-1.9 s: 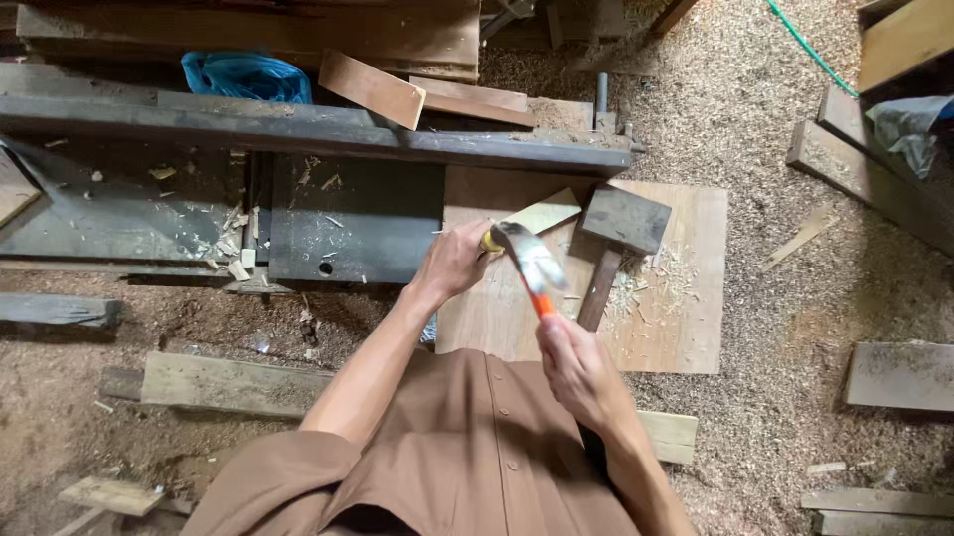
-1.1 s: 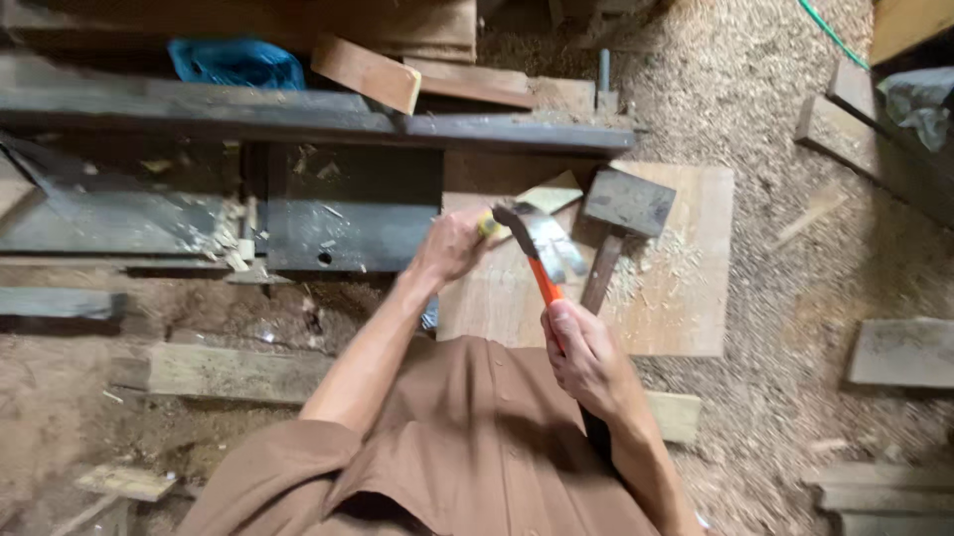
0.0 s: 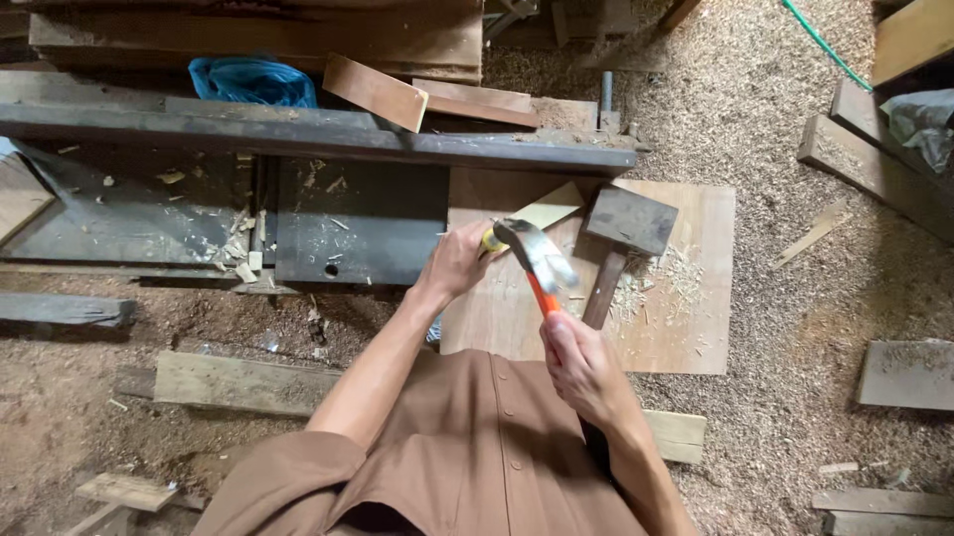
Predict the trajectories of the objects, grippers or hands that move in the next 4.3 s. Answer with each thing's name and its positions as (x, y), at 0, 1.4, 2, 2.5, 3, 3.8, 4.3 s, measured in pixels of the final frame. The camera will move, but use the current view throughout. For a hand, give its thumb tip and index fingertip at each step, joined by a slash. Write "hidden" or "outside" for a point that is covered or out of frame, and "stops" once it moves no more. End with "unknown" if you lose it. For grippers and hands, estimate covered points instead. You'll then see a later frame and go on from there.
claw hammer with orange and black handle: (547, 302) (539, 309) (532, 298) (538, 301) (545, 311) (529, 289) (544, 308)

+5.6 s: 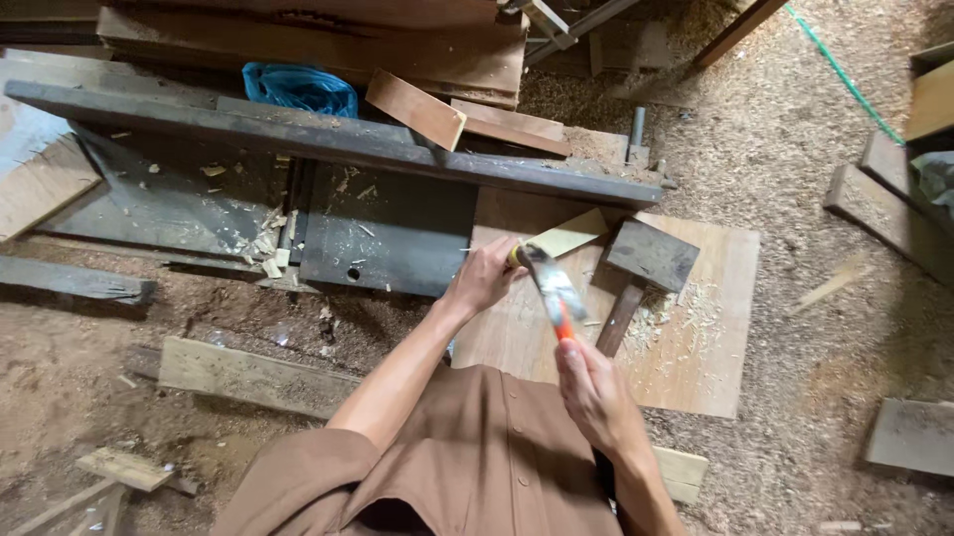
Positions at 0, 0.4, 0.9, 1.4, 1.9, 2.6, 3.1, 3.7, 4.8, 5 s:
left hand: (525, 272)/(520, 254) (528, 269)/(524, 249) (531, 270)/(530, 244) stops
right hand: (569, 348)/(562, 382) (575, 347)/(566, 382) (581, 345)/(568, 377) (576, 341)/(568, 370) (578, 345)/(567, 375) (577, 338)/(566, 371) (578, 342)/(568, 374) (581, 331)/(571, 353) (565, 338)/(560, 371) (573, 339)/(563, 374)

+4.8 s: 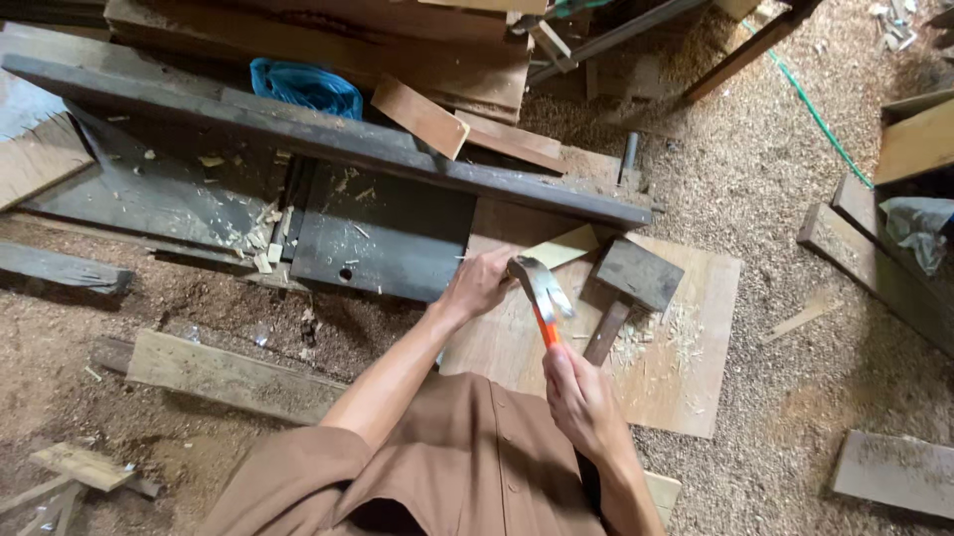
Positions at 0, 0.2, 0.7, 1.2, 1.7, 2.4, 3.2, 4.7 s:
claw hammer with orange and black handle: (550, 335) (553, 327) (567, 340) (549, 343) (545, 328) (557, 335) (532, 317) (536, 321)
chisel with yellow handle: (511, 270) (510, 268) (510, 269) (501, 276) (495, 269) (490, 256) (485, 260) (481, 264)
left hand: (520, 273)/(527, 249) (521, 280)/(526, 251) (517, 283)/(525, 251) (510, 284)/(517, 261) (506, 284)/(511, 263) (502, 271)/(496, 255) (494, 270)/(496, 252) (491, 276)/(494, 262)
right hand: (557, 345)/(551, 378) (564, 347)/(553, 381) (568, 354)/(553, 385) (556, 353)/(543, 385) (553, 348)/(544, 378) (567, 351)/(554, 379) (540, 334)/(535, 363) (542, 345)/(537, 377)

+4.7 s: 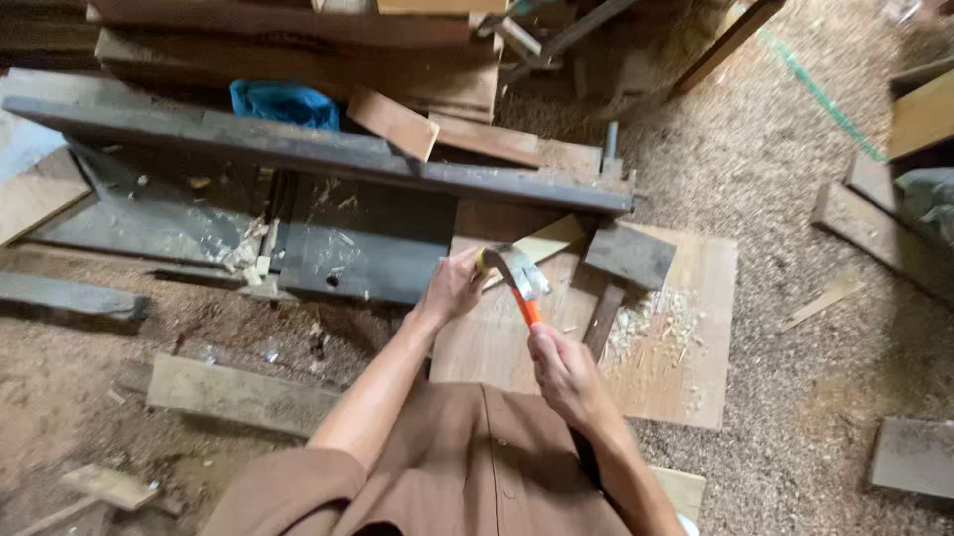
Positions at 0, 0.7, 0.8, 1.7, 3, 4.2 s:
claw hammer with orange and black handle: (532, 316) (532, 320) (534, 322) (566, 326) (529, 313) (536, 324)
right hand: (539, 339)/(537, 372) (541, 339)/(534, 371) (544, 333)/(539, 366) (570, 338)/(561, 370) (539, 326)/(539, 359) (544, 335)/(540, 362)

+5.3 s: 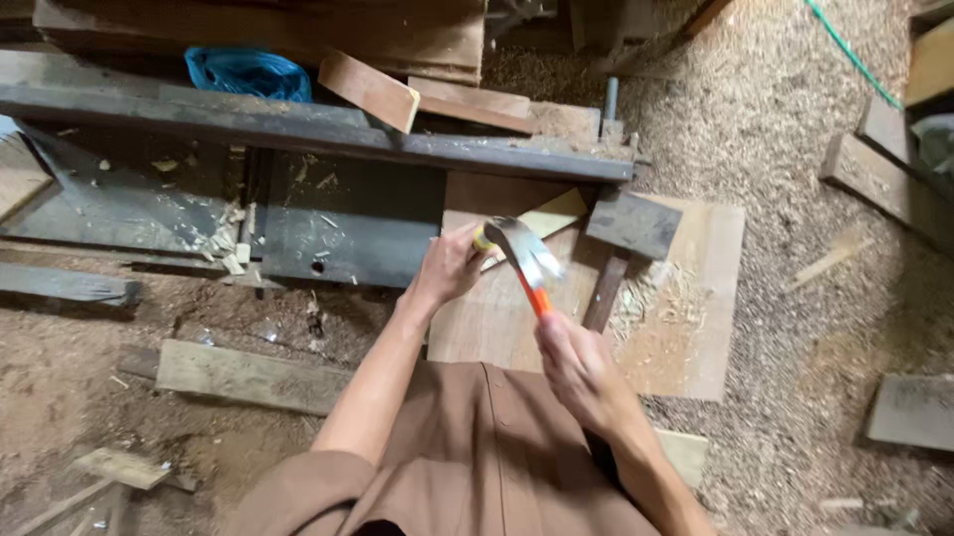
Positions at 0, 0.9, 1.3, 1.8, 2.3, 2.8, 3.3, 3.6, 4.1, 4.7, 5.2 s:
claw hammer with orange and black handle: (541, 304) (548, 312) (550, 310) (540, 296) (542, 304) (555, 308) (565, 310) (550, 301) (553, 304) (553, 306) (564, 312)
chisel with yellow handle: (480, 241) (482, 237) (484, 231) (486, 239) (486, 242) (478, 221) (497, 242) (492, 239) (494, 241) (496, 246) (480, 234)
right hand: (556, 315)/(552, 354) (559, 323)/(555, 359) (551, 319)/(551, 352) (551, 314)/(548, 346) (550, 315)/(550, 350) (559, 316)/(553, 350) (571, 325)/(566, 361) (555, 312)/(552, 348) (554, 308)/(542, 335) (556, 311)/(550, 342) (560, 317)/(551, 349)

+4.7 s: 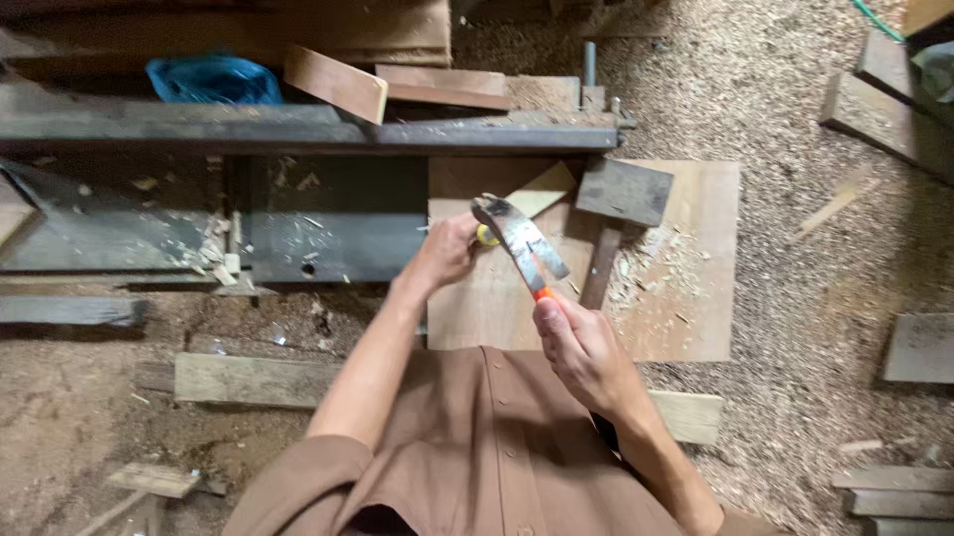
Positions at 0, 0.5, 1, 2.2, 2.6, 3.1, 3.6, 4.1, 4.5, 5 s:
claw hammer with orange and black handle: (543, 293) (554, 298) (520, 291) (548, 294) (541, 301) (544, 307) (560, 297) (549, 302) (548, 300) (532, 291)
chisel with yellow handle: (486, 234) (468, 223) (461, 236) (464, 226) (469, 233) (473, 232) (473, 222) (479, 231) stops
left hand: (483, 237)/(499, 221) (483, 235)/(471, 223) (472, 242)/(474, 234) (484, 234)/(471, 228) (487, 239)/(487, 223) (481, 241)/(484, 228) (485, 235)/(482, 223) (484, 238)/(489, 225) stops
right hand: (545, 298)/(543, 330) (549, 305)/(545, 337) (529, 300)/(535, 326) (549, 302)/(546, 336) (545, 304)/(533, 310) (543, 319)/(532, 308) (568, 316)/(565, 350) (550, 314)/(543, 346) (547, 310)/(543, 335) (543, 306)/(544, 328)

